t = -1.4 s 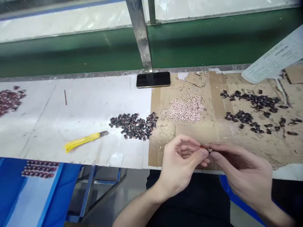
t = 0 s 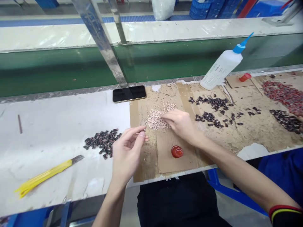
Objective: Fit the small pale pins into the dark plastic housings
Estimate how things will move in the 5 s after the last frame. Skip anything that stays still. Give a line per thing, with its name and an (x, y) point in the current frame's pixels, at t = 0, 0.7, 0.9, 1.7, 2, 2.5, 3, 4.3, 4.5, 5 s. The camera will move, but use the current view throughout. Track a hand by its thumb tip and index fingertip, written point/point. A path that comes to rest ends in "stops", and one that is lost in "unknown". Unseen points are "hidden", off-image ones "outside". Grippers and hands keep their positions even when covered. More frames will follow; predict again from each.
dark plastic housing: (144, 131) (168, 140) (176, 143) (156, 148) (160, 150) (176, 155) (177, 159) hidden hidden hidden
small pale pin: hidden hidden (178, 142) (181, 153) (182, 154) (183, 155) (181, 159) hidden hidden hidden
dark plastic housing: hidden hidden hidden hidden hidden hidden hidden (154, 134) (144, 138) (116, 156)
left hand: (147, 132)/(146, 127) (173, 144)/(180, 143) (175, 145)/(178, 147) (156, 152)/(159, 145) (160, 152)/(163, 147) (179, 156)/(174, 153) (181, 160)/(175, 156) (154, 134)/(151, 128) (145, 138)/(142, 134) (117, 154)/(117, 153)
right hand: (165, 118)/(160, 121) (176, 146)/(178, 135) (178, 146)/(177, 141) (185, 155)/(182, 154) (185, 155)/(183, 156) (184, 154)/(181, 154) (182, 160)/(180, 160) (166, 122)/(163, 125) (168, 121)/(163, 126) (184, 134)/(186, 127)

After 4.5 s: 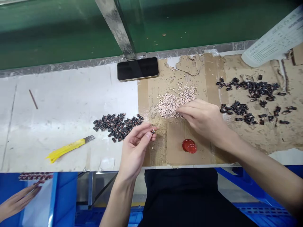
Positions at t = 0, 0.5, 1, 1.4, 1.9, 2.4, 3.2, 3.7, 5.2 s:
dark plastic housing: (153, 131) (122, 151) hidden hidden hidden hidden (193, 164) (193, 167) hidden
small pale pin: hidden (208, 131) (199, 173) (201, 173) (200, 174) (195, 152) (199, 164) (195, 166) hidden
left hand: (154, 131)/(151, 125) (123, 148)/(123, 147) (180, 179)/(184, 178) (195, 174)/(201, 178) (197, 174)/(199, 178) (178, 160)/(178, 156) (191, 164)/(195, 162) (190, 166)/(194, 168) (138, 139)/(140, 135)
right hand: (183, 111)/(177, 115) (205, 132)/(210, 125) (199, 175)/(206, 168) (199, 172)/(206, 168) (198, 174)/(199, 177) (199, 153)/(197, 153) (198, 163)/(198, 167) (194, 165)/(196, 167) unknown

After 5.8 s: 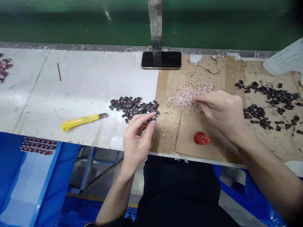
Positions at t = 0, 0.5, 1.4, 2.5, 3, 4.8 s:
dark plastic housing: (154, 118) hidden hidden (184, 136) (199, 142) hidden
small pale pin: hidden (216, 133) (214, 141) (209, 143) (215, 146) hidden
left hand: (154, 122)/(157, 114) (209, 136)/(218, 135) (205, 141)/(213, 143) (185, 139)/(188, 132) (196, 142)/(200, 138) (153, 128)/(154, 122)
right hand: (199, 102)/(193, 102) (210, 137)/(220, 127) (212, 141)/(213, 141) (213, 147)/(209, 144) (216, 147)/(214, 145) unknown

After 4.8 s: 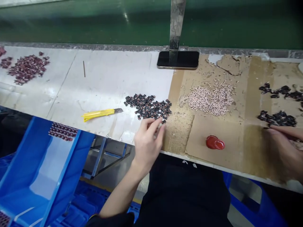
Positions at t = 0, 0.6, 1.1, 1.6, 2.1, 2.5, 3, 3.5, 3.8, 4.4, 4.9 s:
dark plastic housing: hidden hidden hidden (202, 119) hidden hidden hidden hidden (197, 136) (227, 151) (230, 154)
small pale pin: hidden hidden hidden (228, 101) (232, 109) (236, 107) (240, 130) (228, 151) (222, 148) (242, 155) (236, 156)
left hand: (165, 126)/(166, 120) (156, 133)/(159, 134) (153, 135)/(157, 133) (204, 121)/(212, 115) (227, 111)/(232, 108) (224, 109)/(228, 106) (236, 131)/(243, 134) (209, 144)/(216, 143) (195, 141)/(201, 134) (225, 152)/(227, 145) (228, 154)/(227, 146)

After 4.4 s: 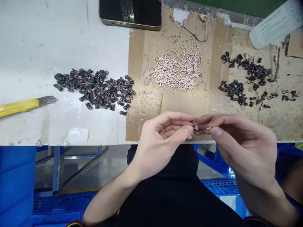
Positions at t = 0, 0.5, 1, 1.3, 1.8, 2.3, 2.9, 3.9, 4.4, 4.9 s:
dark plastic housing: (195, 127) (198, 130) (204, 128) (205, 123) (220, 94) hidden hidden hidden hidden hidden
dark plastic housing: hidden hidden hidden hidden hidden (121, 112) hidden hidden (168, 114) (192, 122)
small pale pin: hidden hidden hidden hidden hidden hidden (213, 88) (200, 116) (192, 123) (206, 125)
left hand: (193, 129)/(195, 121) (196, 131)/(195, 123) (204, 129)/(195, 125) (218, 126)/(187, 130) (134, 114)/(135, 107) (119, 117)/(121, 112) (161, 115)/(165, 109) (194, 119)/(201, 116) (168, 119)/(174, 112) (188, 125)/(195, 119)
right hand: (206, 129)/(207, 129) (201, 134)/(203, 131) (201, 131)/(211, 121) (201, 129)/(209, 125) (224, 98)/(223, 92) (181, 80)/(177, 81) (210, 88)/(214, 80) (199, 118)/(199, 117) (196, 126)/(193, 124) (205, 126)/(205, 126)

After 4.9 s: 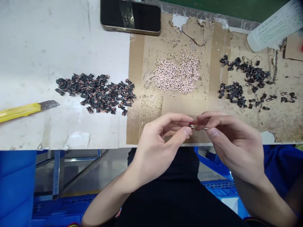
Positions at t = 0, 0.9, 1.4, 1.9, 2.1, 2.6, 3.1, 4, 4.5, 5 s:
dark plastic housing: (192, 126) (199, 132) hidden hidden hidden hidden hidden hidden hidden hidden
dark plastic housing: hidden hidden hidden hidden hidden (127, 96) (157, 98) (192, 110) (190, 119) (166, 115)
small pale pin: hidden hidden hidden hidden hidden hidden (192, 78) (208, 110) (203, 123) (193, 127)
left hand: (189, 129)/(195, 123) (198, 133)/(194, 131) (224, 133)/(198, 123) (121, 85)/(123, 85) (118, 84)/(122, 87) (125, 97)/(125, 93) (167, 99)/(166, 89) (203, 111)/(205, 115) (208, 124)/(204, 132) (170, 117)/(174, 110)
right hand: (205, 130)/(205, 130) (198, 135)/(203, 132) unknown

